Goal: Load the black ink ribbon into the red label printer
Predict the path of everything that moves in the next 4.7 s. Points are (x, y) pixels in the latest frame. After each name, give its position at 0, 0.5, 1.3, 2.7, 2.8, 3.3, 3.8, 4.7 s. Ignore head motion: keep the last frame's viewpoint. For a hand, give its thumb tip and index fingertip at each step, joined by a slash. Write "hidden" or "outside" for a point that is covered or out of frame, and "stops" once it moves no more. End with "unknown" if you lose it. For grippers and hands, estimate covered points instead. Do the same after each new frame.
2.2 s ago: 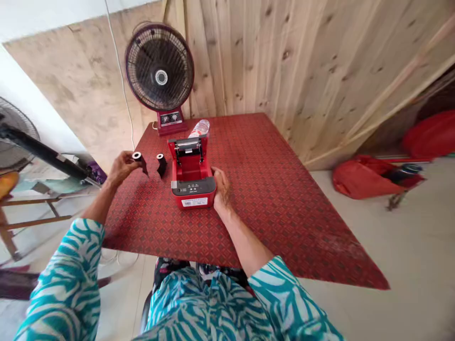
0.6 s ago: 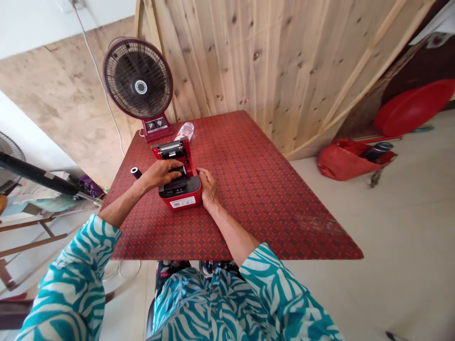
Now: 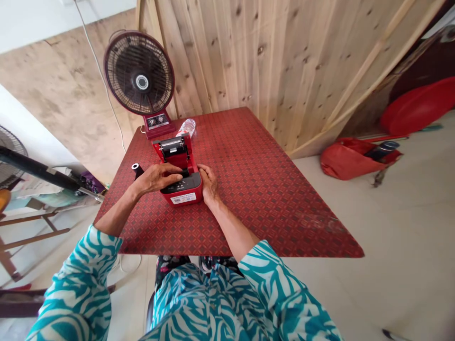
left hand: (182, 175)/(184, 173) (182, 173)/(182, 173) (166, 173)/(167, 169) (167, 175)/(160, 162) (167, 175)/(162, 163) (166, 177)/(165, 165) (167, 186)/(168, 165) (166, 185)/(167, 167)
right hand: (201, 170)/(195, 167) (203, 164)/(197, 163) (187, 192)/(184, 195) (195, 166)/(196, 159) (193, 167)/(194, 159) (196, 170)/(196, 160) (208, 171)/(203, 166) (206, 171)/(199, 167)

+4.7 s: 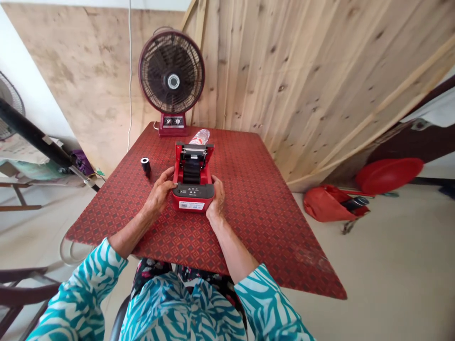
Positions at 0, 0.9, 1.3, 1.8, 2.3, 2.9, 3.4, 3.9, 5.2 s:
black ink ribbon roll: (146, 166) (146, 166) hidden hidden hidden (145, 163) (140, 161) (188, 172) (193, 180)
black ink ribbon roll: (191, 173) (194, 172) (187, 165) (164, 154) (163, 160) stops
left hand: (175, 185)/(177, 168) (190, 177)/(193, 174) (175, 169)/(177, 161) (159, 158)/(156, 152) (161, 162)/(155, 155) (147, 168)/(146, 158) (145, 164)/(142, 159) (188, 180)/(188, 164) (188, 184)/(189, 181)

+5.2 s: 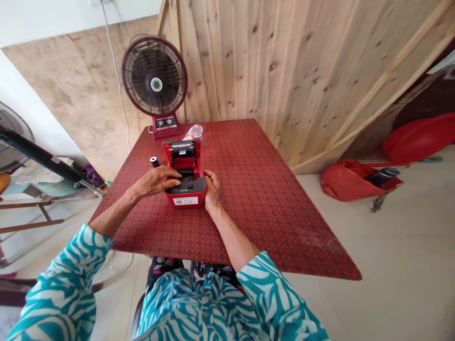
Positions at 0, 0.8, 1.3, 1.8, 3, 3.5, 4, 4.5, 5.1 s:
left hand: (179, 182)/(182, 179) (179, 180)/(181, 181) (164, 175)/(165, 171) unknown
right hand: (205, 176)/(201, 172) (189, 180)/(187, 171) (189, 193)/(185, 194) (191, 197)/(183, 198) (207, 172)/(205, 168) (204, 175)/(202, 163) (204, 171)/(201, 164) (203, 168)/(201, 164) (201, 173)/(201, 160)

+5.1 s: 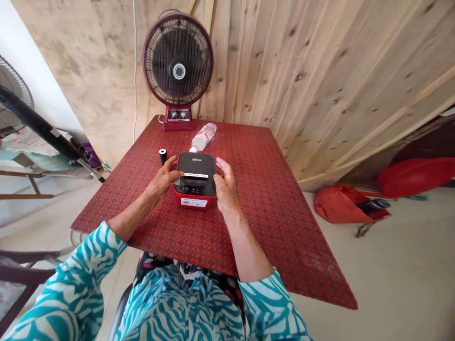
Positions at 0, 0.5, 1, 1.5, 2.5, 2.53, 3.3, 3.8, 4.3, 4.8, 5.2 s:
black ink ribbon roll: hidden hidden hidden (194, 171) (198, 170) (198, 170) (139, 141) (154, 157) (157, 156) stops
black ink ribbon roll: (163, 156) (163, 156) (163, 156) (163, 156) (163, 156) (163, 156) (163, 156) (163, 156) (163, 157) (162, 148) (187, 170)
left hand: (183, 173)/(180, 156) (176, 179)/(180, 167) (177, 179)/(180, 165) (177, 178)/(179, 166) (193, 176)/(198, 174) (194, 177)/(198, 174) (135, 142)/(130, 132) (156, 156)/(152, 150) (158, 157)/(164, 149) (159, 146)/(160, 138) (183, 171)/(182, 155)
right hand: (213, 174)/(214, 160) (219, 173)/(214, 165) (219, 177)/(213, 172) unknown

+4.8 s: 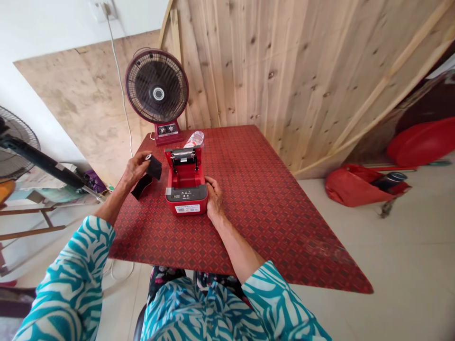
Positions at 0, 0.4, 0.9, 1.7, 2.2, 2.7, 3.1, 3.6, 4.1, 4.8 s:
black ink ribbon roll: (152, 165) (171, 181) (179, 182) (172, 183) (179, 187) (182, 183) stops
left hand: (151, 163)/(152, 156) (173, 182)/(171, 168) (179, 183)/(179, 174) (172, 184)/(173, 177) (183, 189)/(183, 179) (186, 186)/(187, 177) stops

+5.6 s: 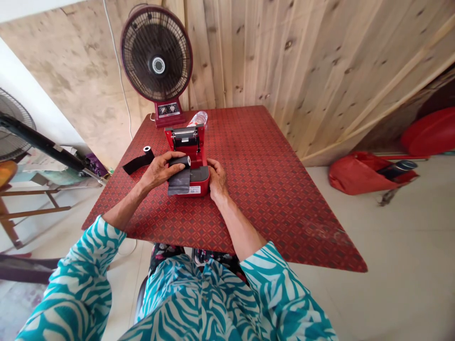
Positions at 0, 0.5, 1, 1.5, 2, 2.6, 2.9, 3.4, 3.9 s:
black ink ribbon roll: (181, 162) (180, 162) (182, 164) (186, 164) (192, 165) (189, 163) (187, 166) (186, 169) (185, 169)
left hand: (185, 166)/(185, 156) (185, 165)/(185, 156) (184, 165)/(187, 158) (187, 166)/(190, 159) (189, 167)/(193, 165) (190, 168)/(194, 168) (185, 154)/(188, 155) (168, 166)/(180, 169) (162, 149)/(171, 142)
right hand: (207, 166)/(204, 161) (206, 165)/(204, 160) (207, 166)/(204, 161) (207, 166)/(204, 160) (207, 166)/(204, 161) (208, 167)/(205, 161) (208, 165)/(205, 160) (194, 170)/(191, 163) (190, 174)/(190, 178)

